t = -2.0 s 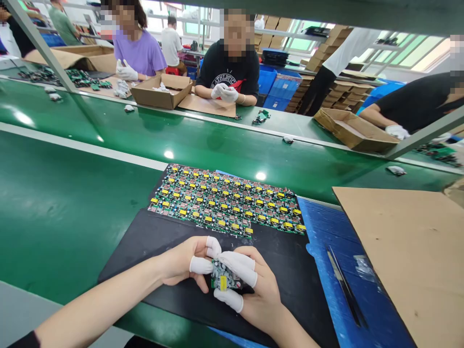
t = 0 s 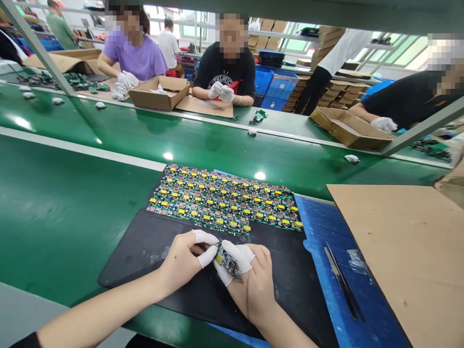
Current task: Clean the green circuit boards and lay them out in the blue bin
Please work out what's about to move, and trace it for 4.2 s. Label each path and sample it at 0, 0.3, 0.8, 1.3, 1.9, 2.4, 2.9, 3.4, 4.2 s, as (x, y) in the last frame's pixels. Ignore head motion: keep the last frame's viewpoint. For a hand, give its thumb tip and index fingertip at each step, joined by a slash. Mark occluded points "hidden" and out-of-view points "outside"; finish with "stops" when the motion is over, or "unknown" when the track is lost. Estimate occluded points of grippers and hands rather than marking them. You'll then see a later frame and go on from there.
green circuit board with yellow transformer: (227, 261) (223, 265) (225, 260) (225, 262) (222, 266) (249, 242) (240, 261) hidden (161, 325)
left hand: (214, 247)/(219, 245) (213, 249)/(218, 247) (212, 249)/(215, 246) (216, 248)/(219, 244) (213, 253)/(217, 248) (221, 260)/(226, 266) (223, 271)/(227, 277) outside (153, 307)/(159, 290)
right hand: (224, 252)/(223, 244) (225, 257)/(218, 248) (224, 252)/(222, 243) (226, 254)/(220, 246) (226, 258)/(217, 248) (240, 240)/(244, 225) (245, 263)/(231, 235) unknown

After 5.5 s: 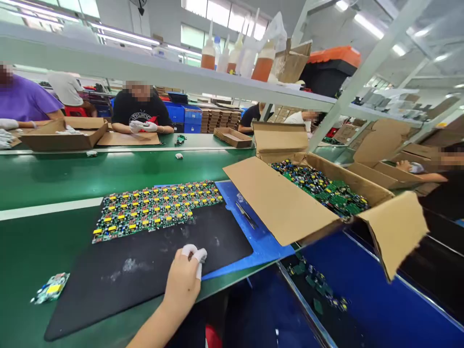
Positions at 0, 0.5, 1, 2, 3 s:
large blue plastic bin: (355, 295) (355, 295) (355, 295) outside (393, 344)

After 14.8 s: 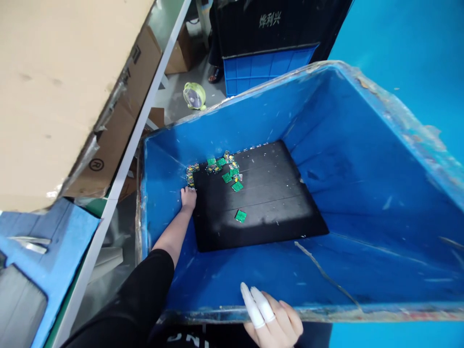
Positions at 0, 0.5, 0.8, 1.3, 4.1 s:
large blue plastic bin: (276, 201) (272, 203) (275, 205) (275, 210) (226, 196)
green circuit board with yellow transformer: (241, 216) (240, 219) (232, 207) hidden (198, 192)
left hand: (199, 194)/(197, 188) (240, 222)/(244, 214) (232, 213)/(231, 207) (211, 209)/(208, 202) (164, 261)/(163, 243)
right hand: (258, 308)/(241, 284) (260, 308)/(241, 284) (259, 309)/(241, 283) (257, 303)/(237, 284) (192, 192)/(196, 189)

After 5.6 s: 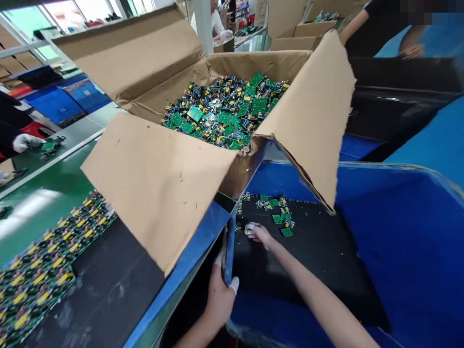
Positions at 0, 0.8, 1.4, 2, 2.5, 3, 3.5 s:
large blue plastic bin: (334, 261) outside stops
green circuit board with yellow transformer: (250, 230) hidden hidden outside outside outside outside

